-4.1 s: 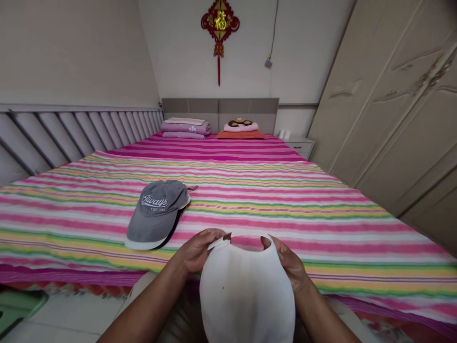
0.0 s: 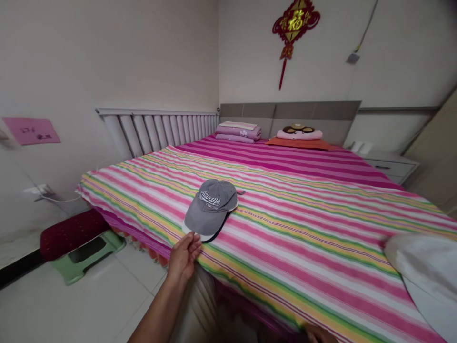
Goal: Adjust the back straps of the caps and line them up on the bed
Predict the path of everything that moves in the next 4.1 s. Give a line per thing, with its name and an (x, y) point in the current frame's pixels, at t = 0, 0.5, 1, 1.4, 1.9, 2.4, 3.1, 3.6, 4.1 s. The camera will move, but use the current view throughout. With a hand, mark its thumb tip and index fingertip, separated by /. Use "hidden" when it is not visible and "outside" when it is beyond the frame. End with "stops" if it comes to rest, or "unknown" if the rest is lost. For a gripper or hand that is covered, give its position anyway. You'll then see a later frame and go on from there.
gray Always cap: (211, 206) (212, 197) (255, 222) (299, 299) (303, 317) (299, 332) outside outside outside
left hand: (192, 236)/(194, 233) (200, 211)/(198, 209) (243, 261)/(242, 240) (252, 297)/(262, 292) (257, 263)/(260, 261) (261, 272)/(265, 261) (283, 280)/(287, 283) (303, 299)/(303, 298) (305, 307)/(302, 298)

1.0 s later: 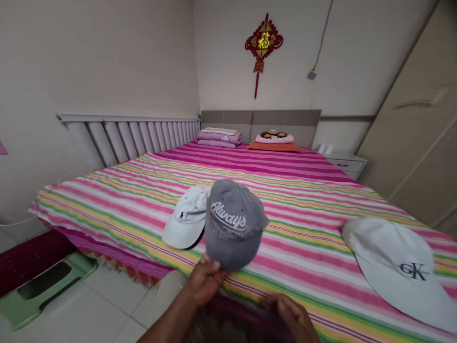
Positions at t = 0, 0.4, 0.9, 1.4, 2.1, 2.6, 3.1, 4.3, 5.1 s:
gray Always cap: (233, 223) (273, 288) (275, 304) (272, 319) outside outside outside outside outside
left hand: (221, 262)/(221, 242) (231, 296)/(241, 289) (234, 261)/(237, 259) (237, 269)/(241, 258) (254, 272)/(259, 275) (269, 284)/(270, 284) (270, 291)/(270, 285) (269, 293)/(268, 284) (270, 298)/(265, 283)
right hand: (282, 293)/(267, 298) (312, 260)/(296, 267) (315, 275)/(305, 276) (321, 303)/(304, 300) (335, 312)/(321, 313) (310, 297)/(302, 297) (286, 286)/(280, 287) (278, 290)/(276, 298) (280, 293)/(280, 289)

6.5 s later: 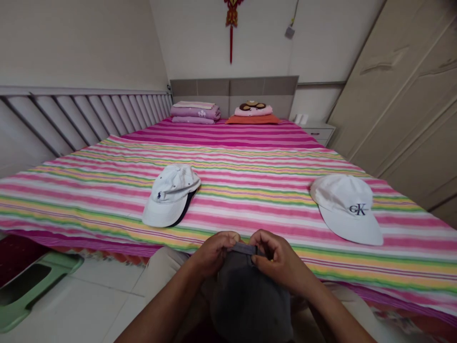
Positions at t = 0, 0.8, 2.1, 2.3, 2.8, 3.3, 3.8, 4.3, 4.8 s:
left hand: (235, 243)/(230, 249) (251, 255)/(257, 251) (254, 253)/(248, 253) (252, 255)/(247, 253) (252, 255)/(246, 254) (251, 257)/(247, 256) (258, 264)/(250, 261) (250, 252)/(246, 252) (249, 253)/(245, 253)
right hand: (255, 259)/(254, 253) (257, 241)/(260, 242) (258, 240)/(258, 238) (256, 241)/(257, 243) (255, 249)/(258, 247) (256, 252)/(258, 251) (255, 258)/(259, 253) (251, 254)/(244, 243) (256, 243)/(251, 231)

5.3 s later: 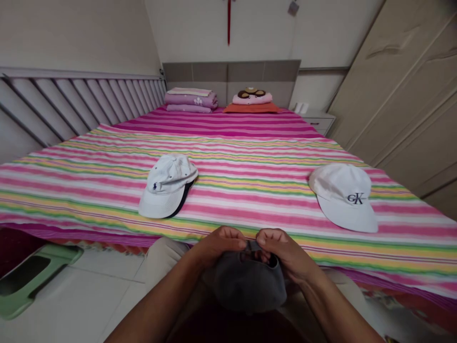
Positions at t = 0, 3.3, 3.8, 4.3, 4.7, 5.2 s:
gray Always cap: (250, 280) (283, 232) (296, 206) (294, 198) stops
left hand: (245, 241)/(246, 248) (254, 199)/(266, 198) (269, 175)/(285, 179) (277, 173)/(285, 173) (278, 175)/(285, 176) (277, 180)/(282, 179)
right hand: (256, 239)/(260, 249) (306, 220)/(296, 223) (320, 188)/(317, 182) (313, 176)/(311, 169) (322, 188)/(319, 184) (321, 215)/(322, 225)

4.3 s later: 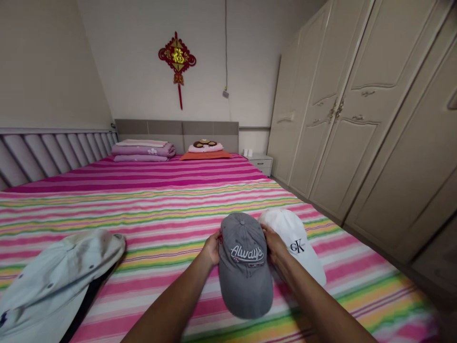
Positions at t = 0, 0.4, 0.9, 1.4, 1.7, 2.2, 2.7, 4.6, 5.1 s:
gray Always cap: (244, 263) (246, 262) (246, 262) (247, 261) (250, 257) (252, 249) (253, 253) (234, 276) (234, 276)
white polo-logo cap: (57, 284) (57, 284) (57, 284) (57, 284) (57, 284) (57, 284) (57, 284) (57, 284) (50, 295)
left hand: (225, 232)/(233, 230) (227, 233)/(235, 232) (225, 241)/(230, 239) (225, 235)/(232, 235) (226, 233)/(231, 230) (228, 229)/(230, 223) (228, 236)/(232, 235) outside outside
right hand: (257, 230)/(256, 222) (268, 243)/(266, 237) (273, 283)/(278, 297) (267, 293)/(274, 308) (265, 292)/(273, 297) (268, 283)/(274, 285) (271, 289)/(278, 293) unknown

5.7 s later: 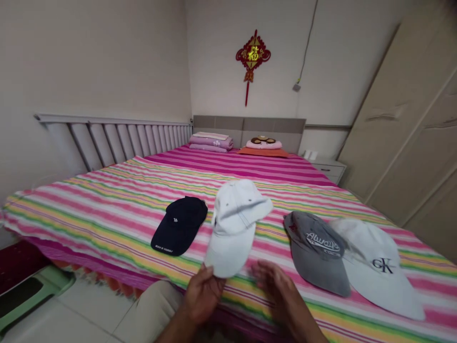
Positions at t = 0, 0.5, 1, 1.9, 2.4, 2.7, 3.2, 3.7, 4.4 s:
white polo-logo cap: (236, 222) (254, 274) (251, 292) (260, 318) (259, 329) (258, 334) (257, 340) outside (255, 341)
left hand: (214, 265)/(214, 245) (224, 278)/(242, 285) (220, 257)/(235, 261) (234, 267)/(239, 263) (249, 274)/(254, 258) (252, 277)/(258, 258) (263, 285)/(263, 276) (255, 275)/(263, 275) (268, 283)/(264, 276)
right hand: (275, 269)/(261, 265) (279, 242)/(266, 243) (289, 282)/(280, 267) (309, 317)/(300, 296) (328, 318)/(322, 321) (335, 325)/(325, 327) (334, 305)/(329, 308) (302, 288)/(299, 292) (264, 272)/(276, 291)

